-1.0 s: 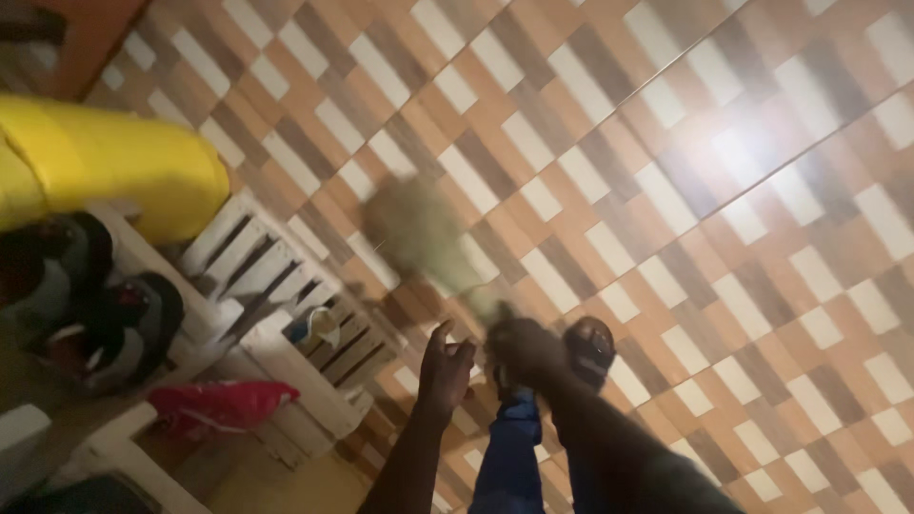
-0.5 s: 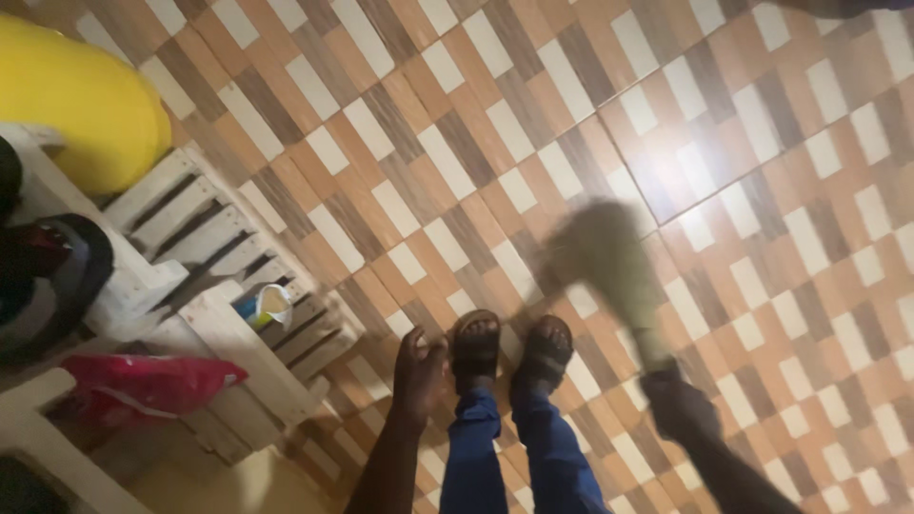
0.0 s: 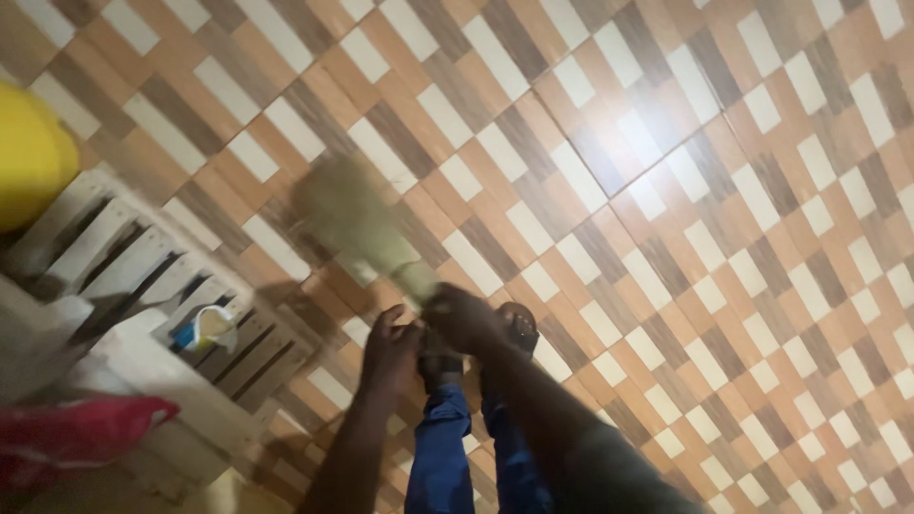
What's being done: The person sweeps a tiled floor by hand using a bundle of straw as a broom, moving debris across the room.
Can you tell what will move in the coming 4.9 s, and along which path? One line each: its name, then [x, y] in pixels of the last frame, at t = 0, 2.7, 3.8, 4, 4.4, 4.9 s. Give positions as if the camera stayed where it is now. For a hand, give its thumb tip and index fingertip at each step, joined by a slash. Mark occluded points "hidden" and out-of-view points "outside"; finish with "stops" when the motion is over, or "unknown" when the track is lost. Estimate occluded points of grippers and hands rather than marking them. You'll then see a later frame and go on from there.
straw hand broom: [374, 240] [418, 218] [381, 296] [501, 302] [479, 315] [291, 431]
left hand: [417, 320]/[402, 306] [487, 311]/[460, 297] [472, 344]/[469, 340] [564, 372]/[548, 352] [511, 421]/[487, 392] [352, 434]/[338, 427]
right hand: [446, 321]/[442, 310] [508, 331]/[511, 311] [612, 353]/[604, 340] [603, 364]/[596, 353] [585, 372]/[578, 367] [528, 408]/[520, 395]

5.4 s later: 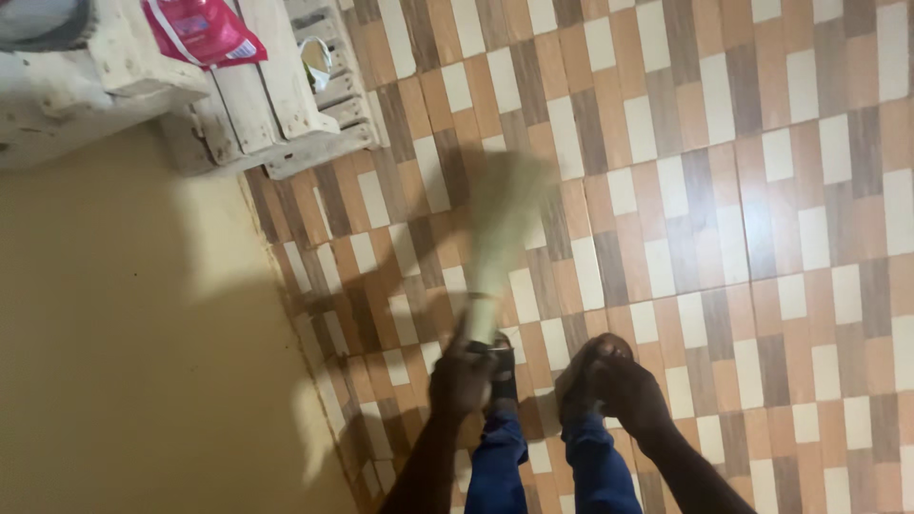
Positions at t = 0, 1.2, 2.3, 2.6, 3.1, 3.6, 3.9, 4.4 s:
straw hand broom: [497, 250] [432, 316] [404, 335] [487, 312] [582, 256] [563, 277] [823, 380] [463, 307]
left hand: [474, 343]/[447, 307] [453, 367]/[473, 373] [475, 454]/[462, 431] [396, 391]/[390, 377] [433, 352]/[426, 340] [430, 367]/[425, 355] [431, 368]/[428, 352] [487, 353]/[480, 337]
right hand: [593, 387]/[590, 365] [538, 409]/[530, 396] [484, 426]/[491, 408] [558, 379]/[562, 375] [582, 380]/[573, 378] [598, 370]/[612, 361] [734, 409]/[732, 403] [512, 384]/[514, 373]

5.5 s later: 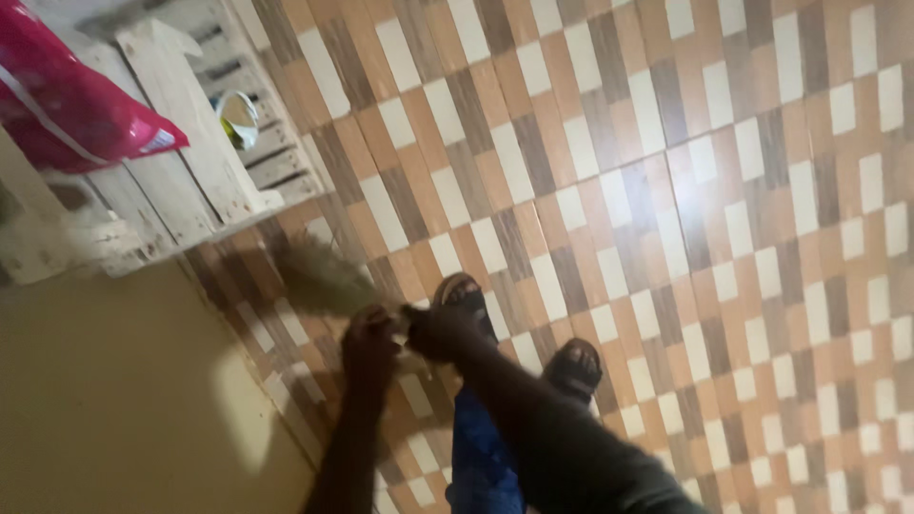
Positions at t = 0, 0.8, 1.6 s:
straw hand broom: [343, 286] [449, 180] [716, 243]
left hand: [389, 321]/[386, 309] [407, 258]/[404, 255] [445, 248]/[437, 245]
right hand: [418, 337]/[419, 315] [484, 282]/[478, 279] [636, 297]/[663, 303]

